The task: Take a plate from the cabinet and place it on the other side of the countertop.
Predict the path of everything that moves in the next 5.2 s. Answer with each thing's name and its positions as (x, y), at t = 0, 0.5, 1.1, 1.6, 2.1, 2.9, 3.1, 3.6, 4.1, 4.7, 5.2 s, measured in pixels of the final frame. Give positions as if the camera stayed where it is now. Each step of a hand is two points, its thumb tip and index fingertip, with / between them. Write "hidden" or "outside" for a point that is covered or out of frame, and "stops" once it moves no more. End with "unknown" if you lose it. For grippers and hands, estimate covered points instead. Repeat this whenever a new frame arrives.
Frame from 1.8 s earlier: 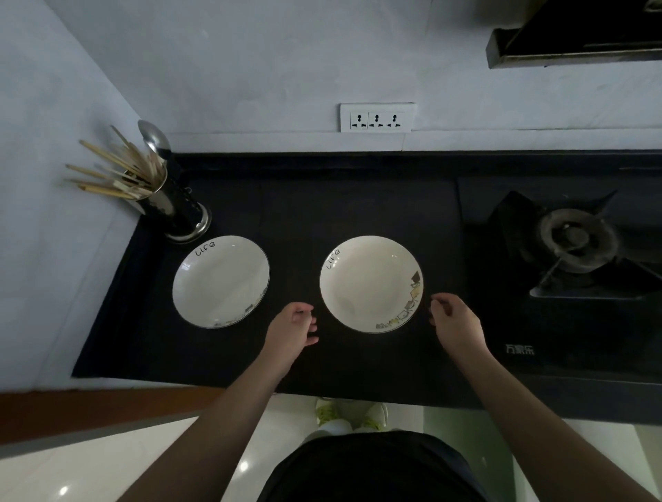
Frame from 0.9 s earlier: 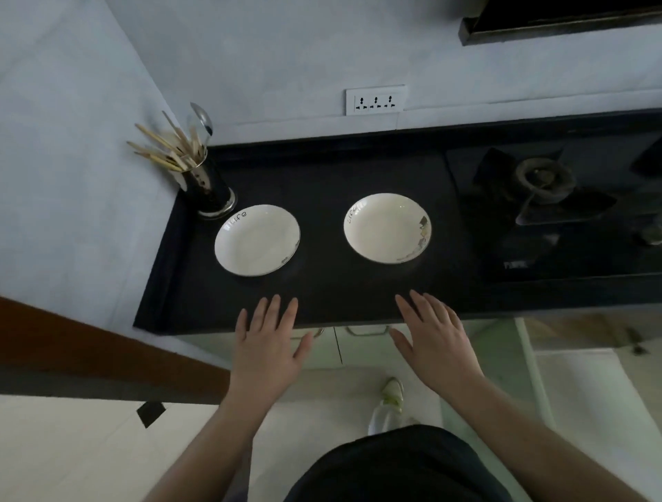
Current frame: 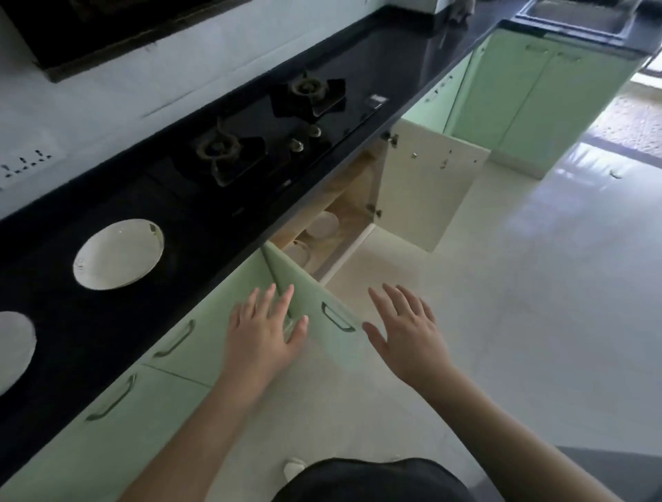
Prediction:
left hand: (303, 317)/(288, 283) (402, 284)/(389, 256) (471, 234)/(460, 214) (508, 193)/(478, 186) (433, 185)/(408, 183) (382, 177)/(364, 179) (380, 174)/(363, 179) (352, 211)/(339, 210) (333, 225)/(322, 226) (313, 229)/(308, 234) (302, 226)/(309, 229)
right hand: (367, 322)/(375, 290) (457, 293)/(468, 266) (537, 268)/(552, 248) (577, 216)/(579, 198) (484, 170)/(475, 155) (403, 162)/(391, 155) (387, 164)/(376, 161) (361, 202)/(353, 198) (341, 217)/(334, 211) (336, 218)/(331, 211) (331, 213)/(330, 216)

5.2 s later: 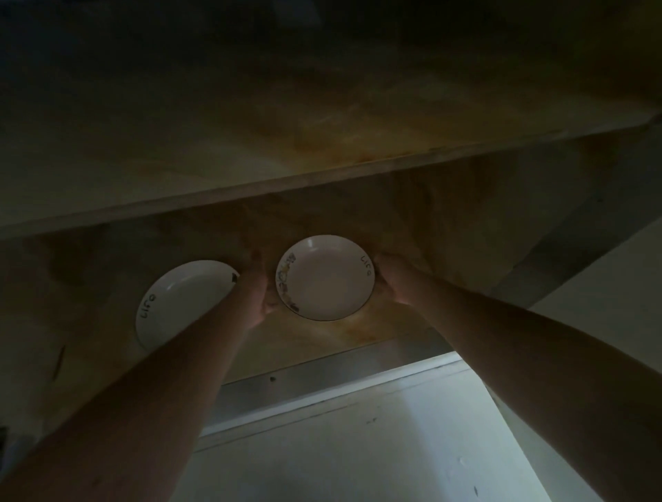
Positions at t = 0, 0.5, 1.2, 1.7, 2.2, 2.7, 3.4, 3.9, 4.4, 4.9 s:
white plate with cartoon rim: (325, 277) (325, 286) (306, 328) outside hidden hidden hidden hidden hidden hidden
left hand: (259, 248)/(283, 264) (259, 259)/(288, 282) (252, 344)/(253, 323) outside unknown
right hand: (366, 259)/(359, 265) (362, 271)/(358, 274) (375, 318)/(365, 306) outside/(394, 462) unknown

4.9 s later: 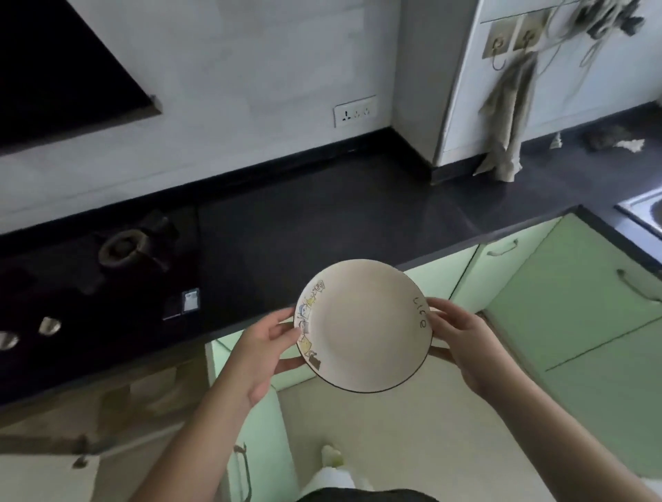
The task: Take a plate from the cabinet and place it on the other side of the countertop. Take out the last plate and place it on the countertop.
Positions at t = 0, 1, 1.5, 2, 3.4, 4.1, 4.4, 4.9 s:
white plate with cartoon rim: (363, 326) (262, 249) (260, 238) (260, 236) (257, 227) stops
left hand: (300, 329)/(300, 308) (224, 258)/(220, 252) (225, 247)/(219, 242) (226, 245)/(221, 241) (256, 299)/(247, 279) (295, 441)/(267, 409) outside outside
right hand: (427, 312)/(415, 302) (288, 230)/(286, 224) (287, 222)/(283, 217) (287, 219)/(284, 215) (314, 271)/(315, 254) (373, 376)/(363, 338) (318, 473)/(304, 413) outside

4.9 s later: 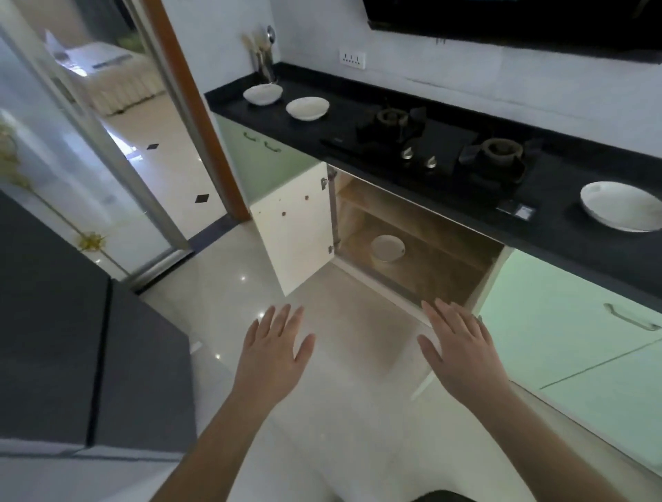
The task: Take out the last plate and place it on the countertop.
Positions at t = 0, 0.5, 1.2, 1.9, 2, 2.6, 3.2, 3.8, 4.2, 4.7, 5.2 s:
white plate with cartoon rim: (388, 248) (388, 248) (388, 248) (388, 248) (388, 248) (388, 248) (388, 248) (385, 248) (386, 248) (384, 250) (373, 258)
left hand: (311, 335)/(299, 309) (326, 272)/(320, 252) (315, 219)/(315, 213) (345, 209)/(349, 205) (352, 216)/(355, 212) (365, 252)/(367, 247) (370, 244)/(371, 238) (369, 233)/(371, 238) (368, 234)/(372, 243) (367, 235)/(373, 245) (358, 249)/(360, 248)
right hand: (420, 334)/(425, 304) (397, 279)/(405, 262) (354, 221)/(364, 210) (358, 219)/(369, 211) (363, 225)/(372, 217) (384, 255)/(390, 247) (393, 253)/(398, 246) (404, 254)/(402, 256) (402, 254)/(399, 253) (397, 259)/(394, 254) (393, 267)/(394, 264)

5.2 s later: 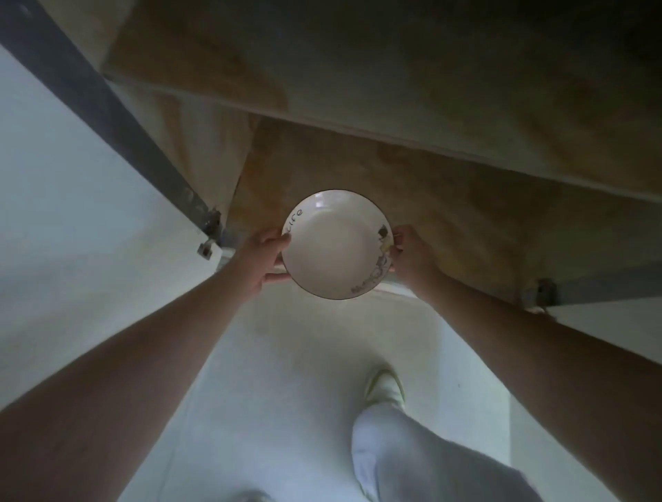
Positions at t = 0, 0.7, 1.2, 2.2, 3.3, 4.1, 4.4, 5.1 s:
right hand: (394, 248)/(389, 238) outside unknown

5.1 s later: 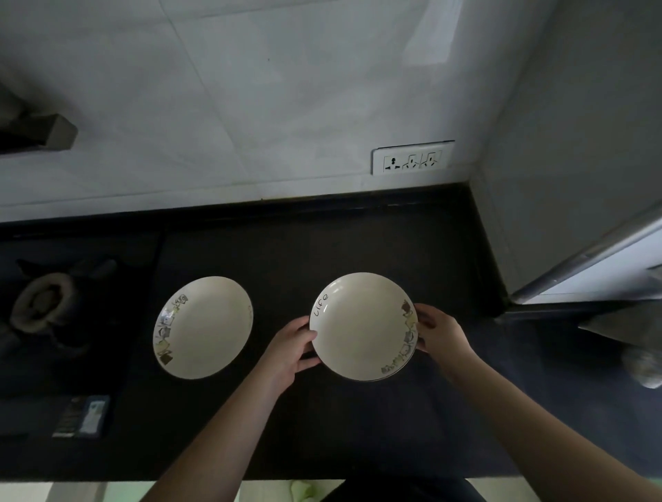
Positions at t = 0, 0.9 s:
left hand: (317, 333)/(311, 317) (307, 339)/(301, 327)

